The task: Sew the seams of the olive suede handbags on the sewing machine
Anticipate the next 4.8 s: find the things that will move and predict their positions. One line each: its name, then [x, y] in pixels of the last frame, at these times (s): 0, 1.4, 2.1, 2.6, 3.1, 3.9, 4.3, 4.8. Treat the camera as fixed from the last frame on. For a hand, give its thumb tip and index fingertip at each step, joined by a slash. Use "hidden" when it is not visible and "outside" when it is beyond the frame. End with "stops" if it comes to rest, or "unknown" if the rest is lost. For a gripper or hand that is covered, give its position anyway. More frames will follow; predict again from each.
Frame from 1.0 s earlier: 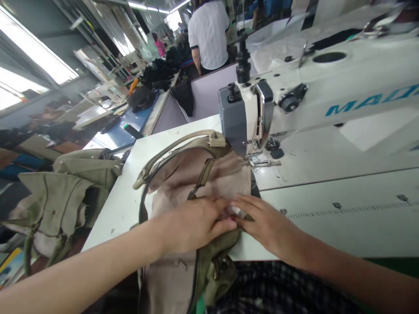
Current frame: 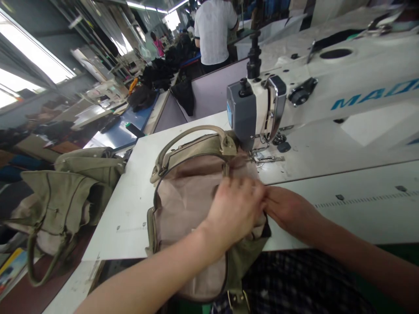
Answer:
olive suede handbag with pink lining: [203, 214] [203, 202] [207, 199] [205, 181] [202, 181] [207, 186] stops
left hand: [258, 200]/[255, 186] [231, 192]/[251, 173] [236, 189]/[251, 168] unknown
right hand: [263, 201]/[252, 204] [274, 217]/[252, 209] [277, 207]/[257, 208] [264, 185]/[251, 183] [263, 181]/[248, 178] [271, 211]/[263, 213] [274, 212]/[263, 214] [273, 207]/[261, 206]

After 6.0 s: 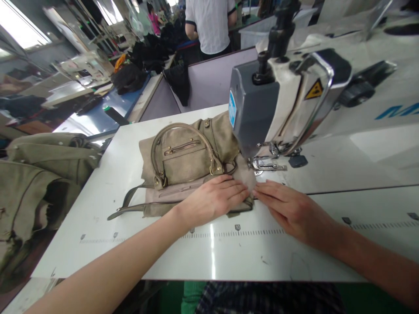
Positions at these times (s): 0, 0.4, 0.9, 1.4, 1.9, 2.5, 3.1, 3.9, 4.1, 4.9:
olive suede handbag with pink lining: [193, 166] [193, 152] [190, 148] [105, 251] [160, 213] [146, 269] [164, 259] [141, 293] [165, 267] [146, 246]
left hand: [237, 200]/[250, 194] [234, 180]/[244, 174] [211, 170]/[214, 154] [152, 271]/[145, 290] [183, 187]/[185, 173] [158, 195]/[152, 199] [202, 191]/[197, 184] [124, 197]/[112, 213] [163, 175]/[156, 186] [199, 188]/[194, 186]
right hand: [269, 203]/[250, 195] [265, 195]/[250, 179] [266, 194]/[251, 179] [213, 204]/[197, 184] [241, 221]/[225, 204] [230, 255]/[199, 221] [253, 233]/[239, 238] [151, 153]/[145, 145] [194, 156]/[186, 139] [214, 249]/[204, 217]

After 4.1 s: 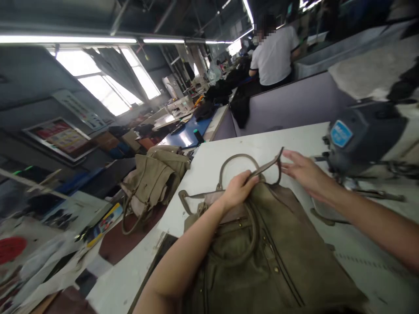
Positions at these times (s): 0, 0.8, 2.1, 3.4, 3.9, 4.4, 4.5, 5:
olive suede handbag with pink lining: [262, 249] [243, 227] [250, 227] [285, 206] [282, 192] [280, 227] [285, 233] [288, 245]
left hand: [258, 177]/[250, 185] [283, 195]/[274, 193] [293, 192]/[286, 192] [324, 177]/[324, 176] [300, 150]/[297, 153] outside [400, 312]/outside outside
right hand: [285, 166]/[276, 153] [306, 255]/[302, 216] [336, 282]/[302, 269] [387, 257]/[347, 249] [378, 246]/[345, 235] outside/[356, 297] outside/[358, 304] outside/[396, 293]

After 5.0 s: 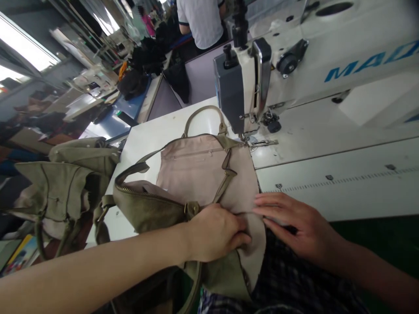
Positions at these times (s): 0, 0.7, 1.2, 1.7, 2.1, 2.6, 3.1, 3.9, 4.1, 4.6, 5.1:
olive suede handbag with pink lining: [196, 209] [196, 207] [203, 200] [202, 187] [200, 172] [192, 151] [199, 173] [202, 188] [203, 184] [198, 177] [202, 183]
left hand: [250, 242]/[235, 241] [222, 212]/[245, 185] [231, 205]/[251, 180] [255, 193]/[258, 183] [256, 181]/[254, 173] [248, 159]/[224, 169] [246, 210]/[249, 202] [227, 180]/[235, 168] [229, 178]/[239, 169] [233, 164]/[240, 159] [226, 236]/[247, 196]
right hand: [271, 217]/[255, 213] [265, 225]/[249, 221] [267, 227]/[249, 222] [273, 211]/[253, 207] [267, 193]/[251, 191] [259, 169]/[243, 168] [259, 171]/[242, 172] [262, 199]/[248, 199] [264, 197]/[249, 197] [255, 179]/[243, 177] [267, 207]/[255, 211]

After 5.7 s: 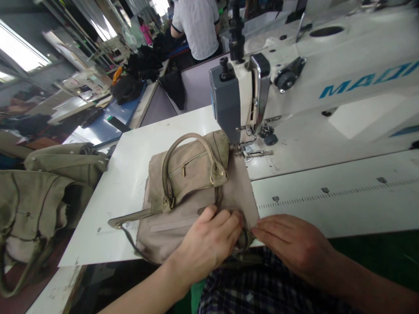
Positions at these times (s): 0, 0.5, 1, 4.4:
olive suede handbag with pink lining: [195, 196] [195, 192] [196, 172] [50, 195]
olive suede handbag with pink lining: [34, 208] [34, 208] [34, 208] [145, 202]
left hand: [232, 231]/[241, 218] [239, 226]/[250, 210] [233, 199]/[244, 194] [150, 260]/[149, 212]
right hand: [267, 237]/[252, 236] [277, 227]/[257, 226] [262, 197]/[246, 197] [210, 232]/[188, 212]

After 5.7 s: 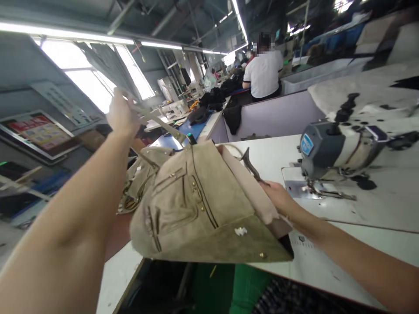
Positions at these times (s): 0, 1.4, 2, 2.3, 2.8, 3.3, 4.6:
olive suede handbag with pink lining: [203, 205] [235, 237] [248, 214] [249, 221] [250, 225] [247, 225] [249, 178]
left hand: [153, 108]/[151, 105] [260, 214]/[263, 195] [286, 186]/[281, 186] [294, 203]/[287, 189] [293, 204]/[290, 192] [298, 202]/[287, 197] [285, 166]/[286, 166]
right hand: [257, 181]/[251, 189] [309, 248]/[296, 240] [319, 239]/[305, 240] [316, 243]/[312, 254] [320, 249]/[298, 242] [321, 260]/[298, 255] [308, 207]/[296, 212]

